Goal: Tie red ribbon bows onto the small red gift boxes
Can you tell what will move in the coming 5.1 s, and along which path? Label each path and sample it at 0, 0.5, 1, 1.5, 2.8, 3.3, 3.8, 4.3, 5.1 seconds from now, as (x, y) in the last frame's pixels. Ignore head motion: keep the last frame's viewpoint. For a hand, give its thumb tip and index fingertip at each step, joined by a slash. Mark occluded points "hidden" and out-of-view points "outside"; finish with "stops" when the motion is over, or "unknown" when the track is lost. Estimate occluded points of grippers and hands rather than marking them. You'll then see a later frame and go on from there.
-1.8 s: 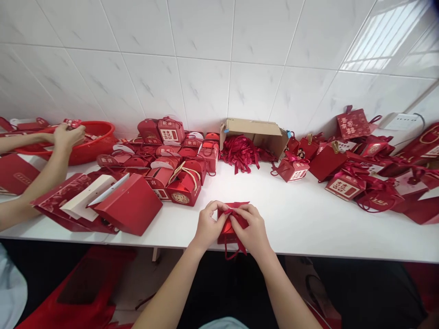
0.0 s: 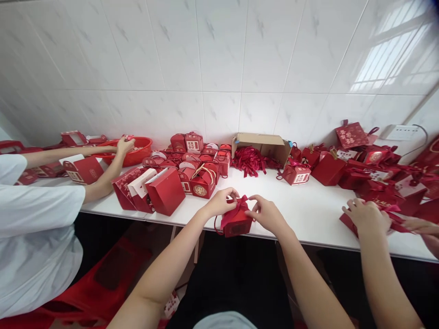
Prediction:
left hand: (236, 205)/(239, 199) (236, 203)/(237, 193) (234, 202)/(237, 189) (235, 199)/(239, 189) (234, 205)/(234, 207) (236, 201)/(231, 206) (241, 201)/(235, 205) (241, 204)/(236, 205) (240, 205)/(235, 202)
right hand: (248, 209)/(246, 202) (245, 204)/(233, 203) (248, 210)/(230, 207) (248, 212)/(230, 214) unknown

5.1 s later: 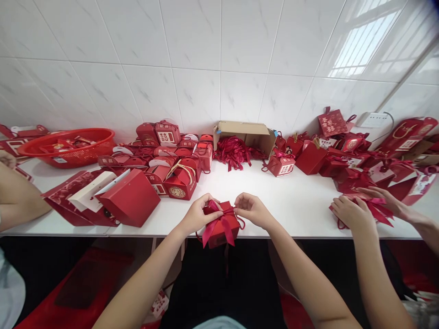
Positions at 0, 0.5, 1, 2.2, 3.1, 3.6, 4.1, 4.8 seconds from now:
left hand: (223, 213)/(217, 208) (221, 214)/(215, 207) (224, 212)/(215, 210) (225, 216)/(215, 209) (217, 202)/(213, 211) (220, 202)/(215, 210) (216, 209)/(217, 214) (220, 205)/(213, 211)
right hand: (233, 211)/(237, 206) (232, 210)/(234, 208) (232, 210)/(237, 213) (234, 209)/(243, 218) (221, 215)/(220, 214) (221, 217)/(224, 220) (238, 202)/(234, 203) (223, 218)/(227, 221)

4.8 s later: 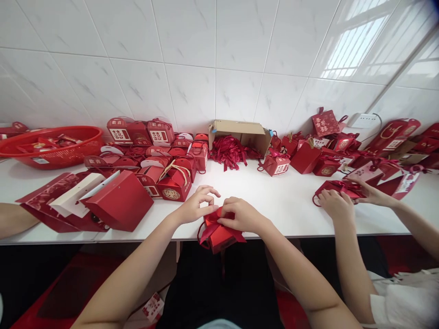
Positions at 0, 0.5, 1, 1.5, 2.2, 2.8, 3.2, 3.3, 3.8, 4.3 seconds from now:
red gift box with ribbon bow: (222, 232) (222, 231) (222, 230) (222, 229) (222, 230) (225, 226) (274, 189) (292, 179) stops
red gift box with tan handles: (176, 183) (176, 183) (176, 183) (176, 183) (176, 183) (176, 183) (176, 183) (176, 183) (180, 178) (213, 198)
left hand: (215, 207)/(208, 214) (219, 207)/(209, 211) (224, 215)/(218, 213) (224, 218)/(220, 214) (204, 193)/(213, 196) (185, 203)/(191, 204) (187, 205)/(191, 206) (186, 205)/(190, 206) (182, 183)/(179, 179) (207, 209)/(206, 203)
right hand: (219, 221)/(223, 223) (222, 219)/(224, 220) (235, 212)/(237, 214) (236, 207)/(237, 210) (222, 217)/(220, 215) (229, 211)/(228, 214) (281, 173)/(282, 174) (297, 165)/(298, 165) (251, 214)/(248, 207) (249, 209)/(245, 204)

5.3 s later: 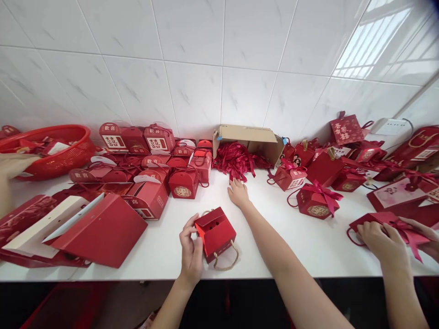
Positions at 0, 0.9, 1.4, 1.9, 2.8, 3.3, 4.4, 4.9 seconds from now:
red gift box with tan handles: (215, 234) (223, 238) (227, 248) (228, 247) (229, 246) (224, 252) (227, 253) (229, 250)
red satin ribbon strip: hidden (232, 193) (232, 193) (232, 193) (232, 196) (234, 203) (332, 286) (290, 251)
left hand: (198, 236)/(199, 229) (224, 241)/(216, 230) (201, 243)/(205, 232) (221, 244)/(227, 227) (237, 262)/(235, 231) (230, 265)/(232, 242) (221, 250)/(224, 225) (228, 240)/(233, 236)
right hand: (230, 188)/(229, 180) (234, 214)/(226, 213) (241, 232)/(247, 227) (228, 241)/(233, 227) (235, 205)/(231, 207) (252, 229)/(240, 219) (362, 263)/(360, 261) (253, 241)/(266, 251)

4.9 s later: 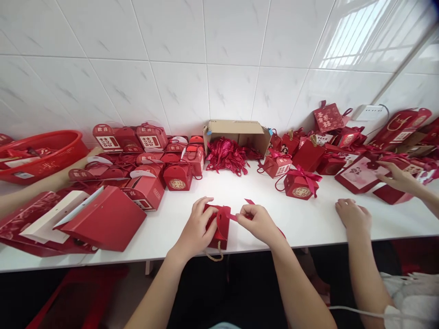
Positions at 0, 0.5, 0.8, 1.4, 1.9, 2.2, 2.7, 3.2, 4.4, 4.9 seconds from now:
red satin ribbon strip: (264, 219) (261, 218) (261, 217) (247, 234) (236, 223) (229, 216) (221, 231) (219, 233) (218, 232) (210, 215)
left hand: (216, 219)/(220, 216) (214, 218)/(221, 214) (215, 218)/(222, 214) (212, 214)/(216, 216) (207, 217)/(207, 203) (198, 223)/(195, 217) (190, 220)/(186, 212) (193, 211)/(195, 209) (198, 211)/(199, 214) (165, 226)/(165, 229)
right hand: (237, 218)/(247, 224) (234, 222)/(246, 226) (229, 222)/(243, 226) (226, 211)/(221, 201) (228, 201)/(225, 204) (254, 199)/(249, 204) (209, 214)/(209, 224) (208, 215)/(209, 222) (202, 213)/(209, 217) (244, 226)/(240, 230)

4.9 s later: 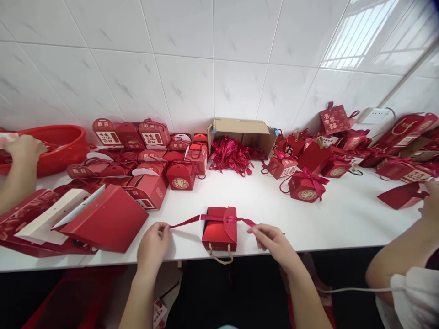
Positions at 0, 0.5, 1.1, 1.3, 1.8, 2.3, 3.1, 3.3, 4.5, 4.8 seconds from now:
red satin ribbon strip: (216, 218) (230, 218) (226, 217) (225, 218) (225, 217) (224, 217) (231, 215) (229, 216) (230, 219) (235, 188)
left hand: (168, 227)/(168, 230) (208, 219)/(208, 221) (194, 221)/(188, 223) (194, 232)/(198, 238) (195, 217)/(196, 209) (187, 216)/(191, 218) (203, 193)/(201, 185) (210, 181)/(214, 175) (222, 177)/(222, 165) (237, 187)/(220, 151)
right hand: (252, 229)/(247, 234) (239, 229)/(238, 217) (254, 208)/(248, 208) (253, 211)/(247, 210) (252, 213)/(246, 211) (259, 213)/(252, 213) (274, 185)/(268, 180) (266, 180)/(259, 178) (258, 173)/(253, 169) (240, 191)/(232, 185)

